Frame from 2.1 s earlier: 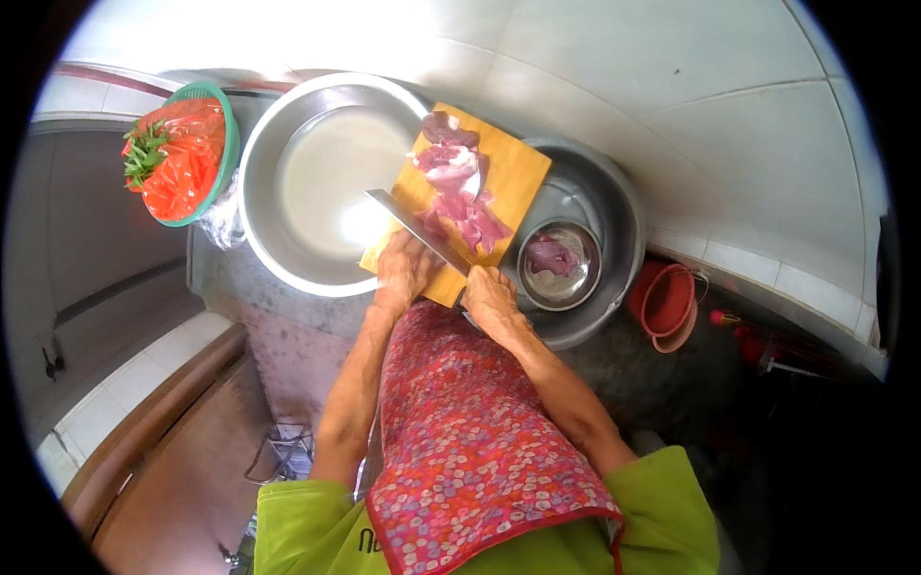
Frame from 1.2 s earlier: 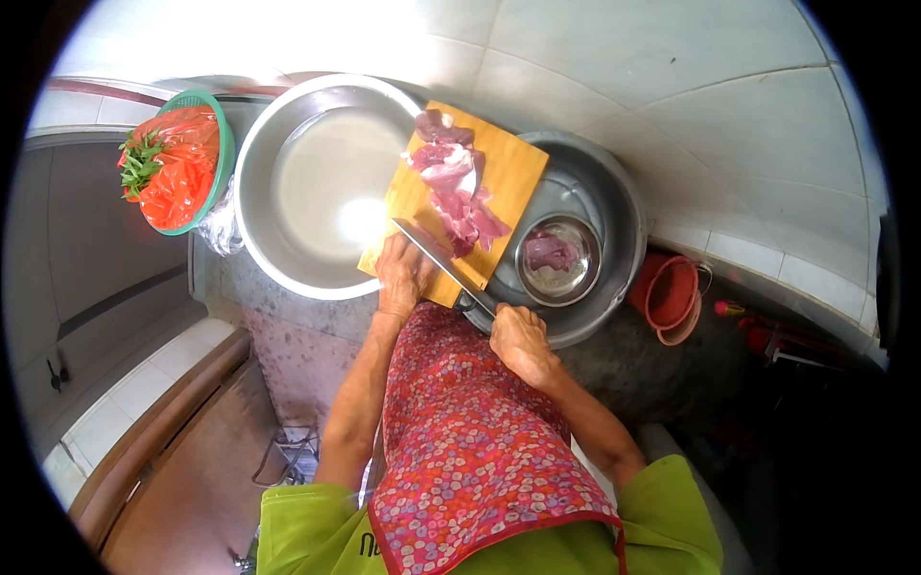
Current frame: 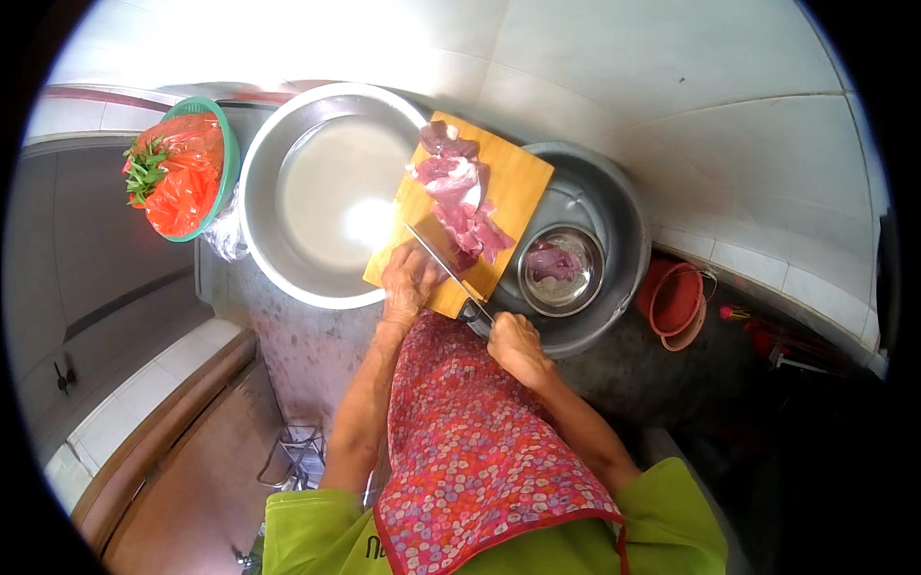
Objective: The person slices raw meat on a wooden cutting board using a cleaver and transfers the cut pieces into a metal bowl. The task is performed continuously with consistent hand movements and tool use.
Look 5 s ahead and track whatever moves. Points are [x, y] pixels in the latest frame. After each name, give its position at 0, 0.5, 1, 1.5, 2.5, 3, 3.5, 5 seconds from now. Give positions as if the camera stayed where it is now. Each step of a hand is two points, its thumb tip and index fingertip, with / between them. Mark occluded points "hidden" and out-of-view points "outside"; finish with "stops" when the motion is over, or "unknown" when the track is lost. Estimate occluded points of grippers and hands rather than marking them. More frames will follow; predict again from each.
steel cleaver with black handle: [448, 267] [451, 259] [444, 278] [443, 275] [443, 265] [449, 274] [445, 283] [414, 239]
right hand: [491, 333]/[494, 325] [503, 310]/[505, 309] [499, 335]/[500, 335] [487, 332]/[488, 326] [492, 319]/[493, 315] [503, 325]/[507, 326] [503, 340]/[504, 338] [453, 306]/[458, 297]

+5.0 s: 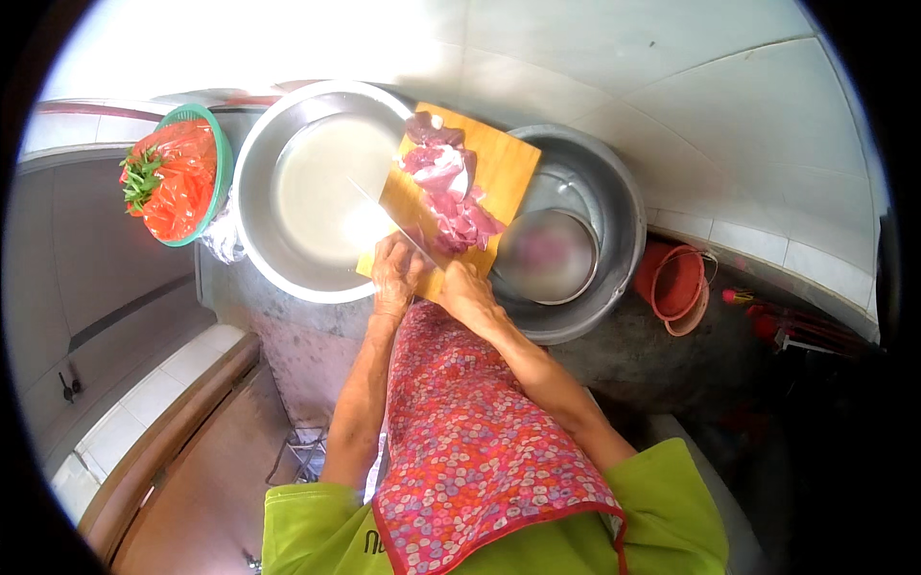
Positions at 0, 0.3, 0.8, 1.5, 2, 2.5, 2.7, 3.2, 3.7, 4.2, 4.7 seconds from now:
steel cleaver with black handle: [404, 231] [447, 251] [429, 270] [440, 252] [516, 243] [440, 278] [434, 277] [432, 279] [432, 276] [429, 276] [422, 272]
small chunk of raw meat: [413, 249] [416, 256] [415, 255] [419, 253] [384, 270] [409, 254] stops
left hand: [418, 258]/[414, 239] [412, 256]/[405, 244] [412, 262]/[406, 243] [418, 261]/[407, 239] [455, 241]/[444, 229] [420, 275]/[413, 254] [424, 272]/[417, 250] stops
right hand: [447, 296]/[452, 287] [496, 297]/[499, 298] [492, 320]/[494, 319] [489, 312]/[492, 315] [532, 309]/[534, 312] [497, 334]/[501, 331] [494, 332]/[499, 330] [494, 333]/[499, 331] [492, 331]/[497, 333] [481, 332]/[486, 328] [471, 329]/[477, 324]

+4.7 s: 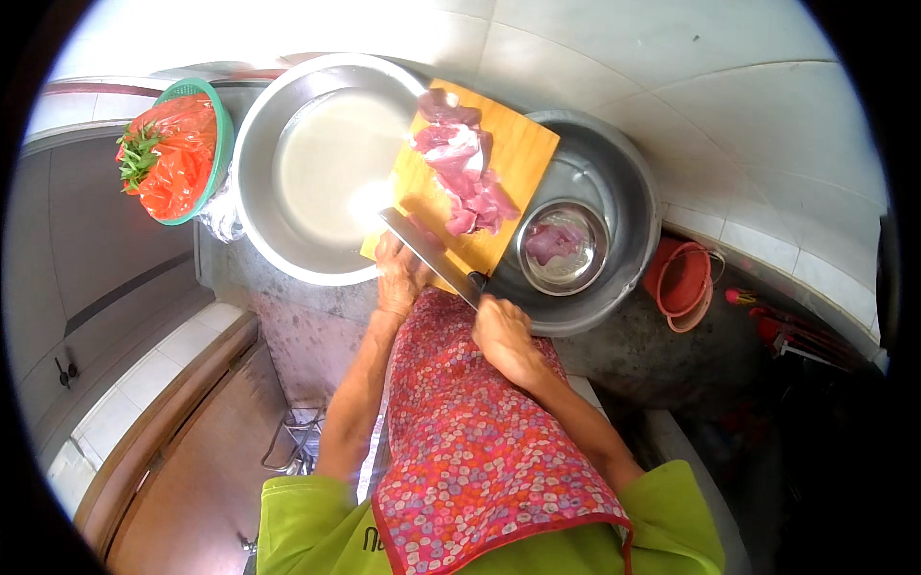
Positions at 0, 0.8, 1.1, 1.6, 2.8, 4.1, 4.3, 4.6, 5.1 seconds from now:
steel cleaver with black handle: [430, 256] [419, 238] [432, 253] [400, 220] [467, 234] [439, 245] [416, 223] [422, 221] [430, 237]
small chunk of raw meat: [417, 236] [420, 235] [416, 238] [415, 223] [429, 228] stops
right hand: [478, 318]/[484, 313] [469, 308]/[474, 304] [476, 312]/[480, 311] [452, 290]/[456, 281] [516, 297]/[518, 298] [486, 308]/[490, 305] [467, 295]/[471, 290] [469, 293]/[475, 291] [472, 305]/[476, 304]

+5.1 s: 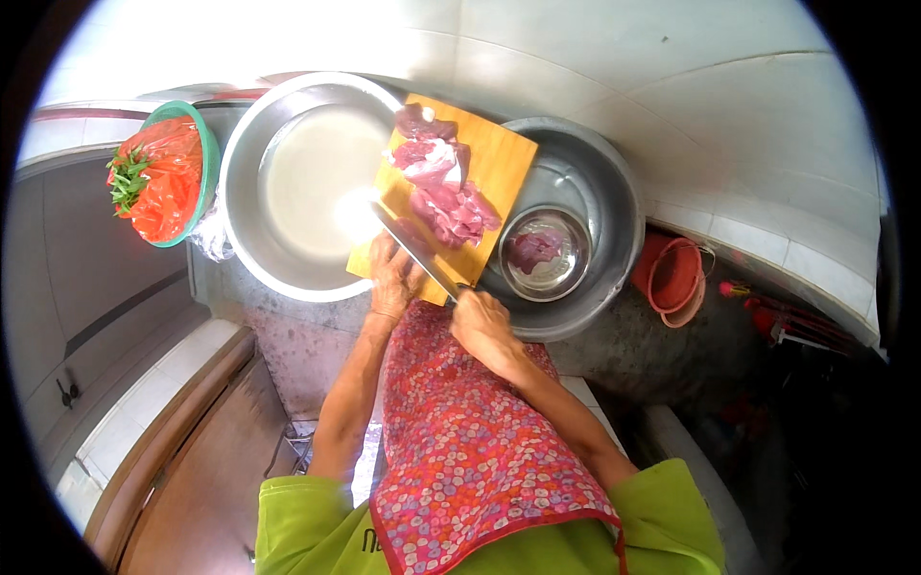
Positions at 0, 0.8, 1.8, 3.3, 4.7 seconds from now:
steel cleaver with black handle: [414, 250] [403, 232] [419, 252] [431, 267] [400, 235]
right hand: [458, 315]/[463, 313] [453, 301]/[453, 298] [474, 296]/[477, 298] [493, 329]/[497, 326] [454, 304]/[459, 299]

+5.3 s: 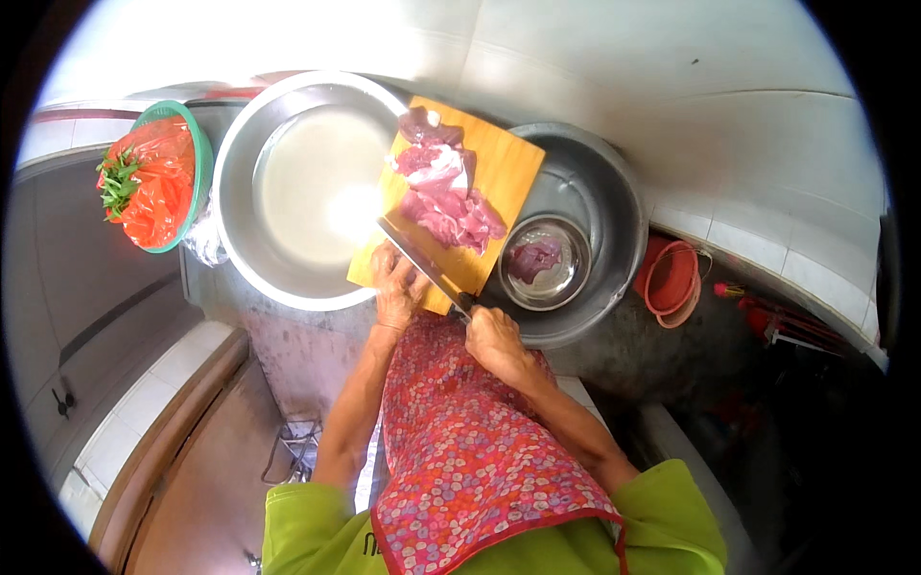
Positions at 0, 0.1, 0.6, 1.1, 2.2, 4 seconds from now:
steel cleaver with black handle: [422, 266] [404, 248] [442, 228] [419, 275] [424, 276] [418, 270]
right hand: [468, 321]/[468, 317] [451, 308]/[453, 302] [490, 286]/[492, 287] [493, 332]/[496, 332] [476, 337]/[478, 331] [474, 330]/[477, 330]

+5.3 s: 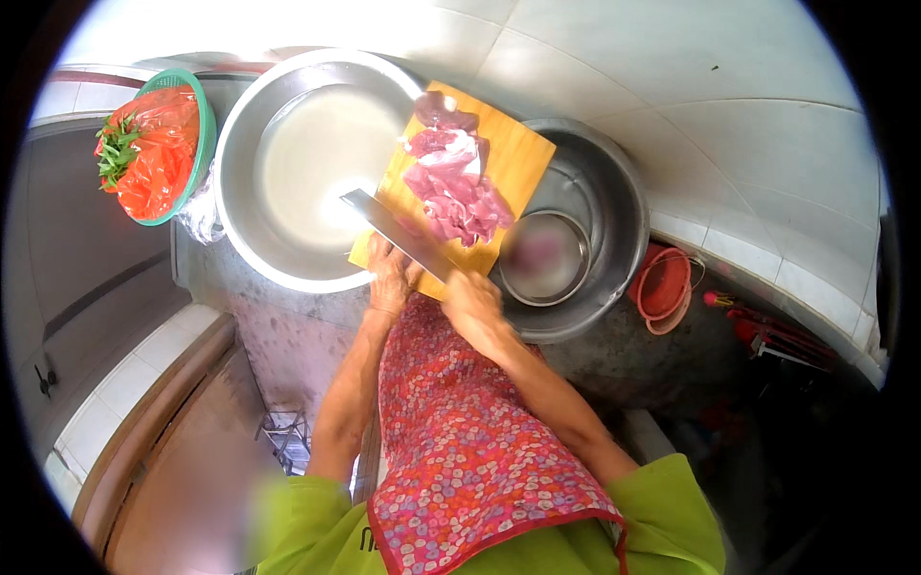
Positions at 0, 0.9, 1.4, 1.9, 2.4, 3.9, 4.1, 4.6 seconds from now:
steel cleaver with black handle: [401, 236] [426, 260] [473, 184] [427, 266] [433, 260] [448, 225] [446, 230] [414, 251]
left hand: [421, 260]/[417, 241] [415, 256]/[411, 241] [423, 257]/[416, 240] [422, 263]/[417, 240] [423, 256]/[425, 238] [413, 254]/[409, 236] [410, 261]/[403, 237] [417, 260]/[400, 222]
right hand: [453, 294]/[454, 291] [489, 313]/[491, 313] [515, 271]/[517, 270] [490, 324]/[494, 321] [495, 315]/[498, 312] [489, 281]/[491, 283] [494, 293]/[495, 293] [456, 312]/[458, 309]

